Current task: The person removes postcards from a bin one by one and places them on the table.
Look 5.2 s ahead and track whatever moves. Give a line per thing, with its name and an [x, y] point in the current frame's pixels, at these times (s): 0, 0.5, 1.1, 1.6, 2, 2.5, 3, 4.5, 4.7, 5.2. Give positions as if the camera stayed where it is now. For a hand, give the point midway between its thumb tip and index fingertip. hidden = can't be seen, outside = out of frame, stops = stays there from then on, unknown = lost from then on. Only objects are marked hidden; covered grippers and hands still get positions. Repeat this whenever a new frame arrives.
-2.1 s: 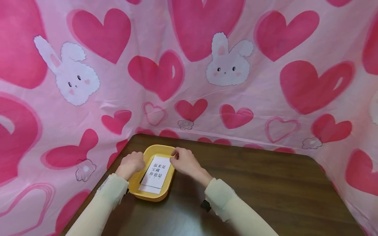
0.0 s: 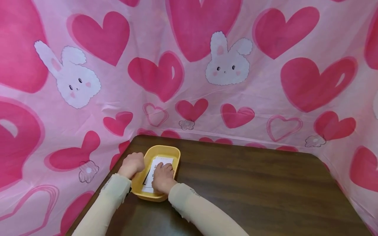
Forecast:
white postcard with large black characters: [155, 172] [155, 172] [155, 172] [155, 172] [153, 173] [154, 172] [158, 165] [193, 158] [195, 162] [195, 166]
right hand: [157, 177] [157, 173] [157, 170] [159, 168] [158, 169] [159, 166] [164, 159] [200, 155] [202, 158] [202, 163]

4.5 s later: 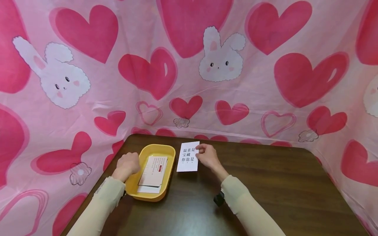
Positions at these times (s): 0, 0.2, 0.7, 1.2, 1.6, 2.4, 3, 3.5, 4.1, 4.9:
white postcard with large black characters: [188, 157] [190, 160] [190, 164] stops
right hand: [196, 153] [198, 156] [197, 161] [198, 164] [198, 165] [199, 165] [198, 165] [198, 166] [197, 166] [193, 169]

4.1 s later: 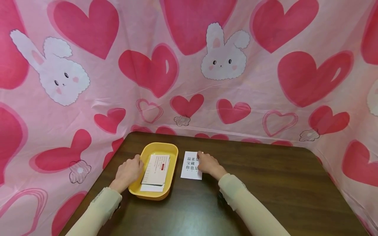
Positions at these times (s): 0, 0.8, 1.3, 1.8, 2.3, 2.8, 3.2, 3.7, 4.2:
right hand: [198, 165] [194, 168] [194, 169] [184, 155] [160, 160] [155, 163] [155, 164] [154, 168] [153, 168]

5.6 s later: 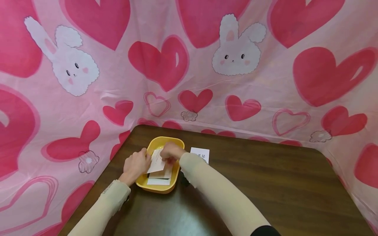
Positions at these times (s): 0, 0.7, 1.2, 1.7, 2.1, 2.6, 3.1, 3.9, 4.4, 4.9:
beige postcard with small red label: [157, 161] [161, 155] [168, 151] [184, 145] [195, 146] [204, 154] [204, 160] [199, 160] stops
right hand: [164, 160] [166, 156] [172, 150] [191, 145] [204, 148] [212, 157] [212, 162] [207, 162] stops

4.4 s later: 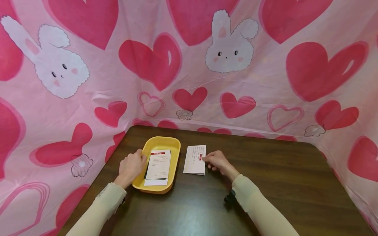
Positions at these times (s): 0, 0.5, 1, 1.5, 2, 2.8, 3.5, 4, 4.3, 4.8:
beige postcard with small red label: [195, 159] [195, 159] [196, 159] [200, 161] [204, 161] [203, 162] [205, 161] [216, 162] stops
right hand: [203, 162] [203, 162] [205, 162] [210, 163] [213, 164] [212, 165] [215, 165] [226, 166] stops

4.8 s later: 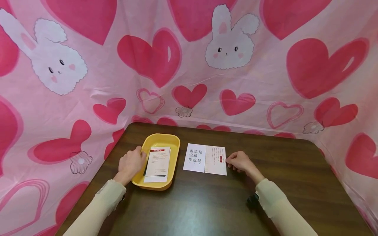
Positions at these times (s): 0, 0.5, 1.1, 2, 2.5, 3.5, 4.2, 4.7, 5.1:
right hand: [228, 164] [220, 167] [208, 181] [206, 181] [206, 181] [202, 173] [182, 148] [165, 145] [161, 154]

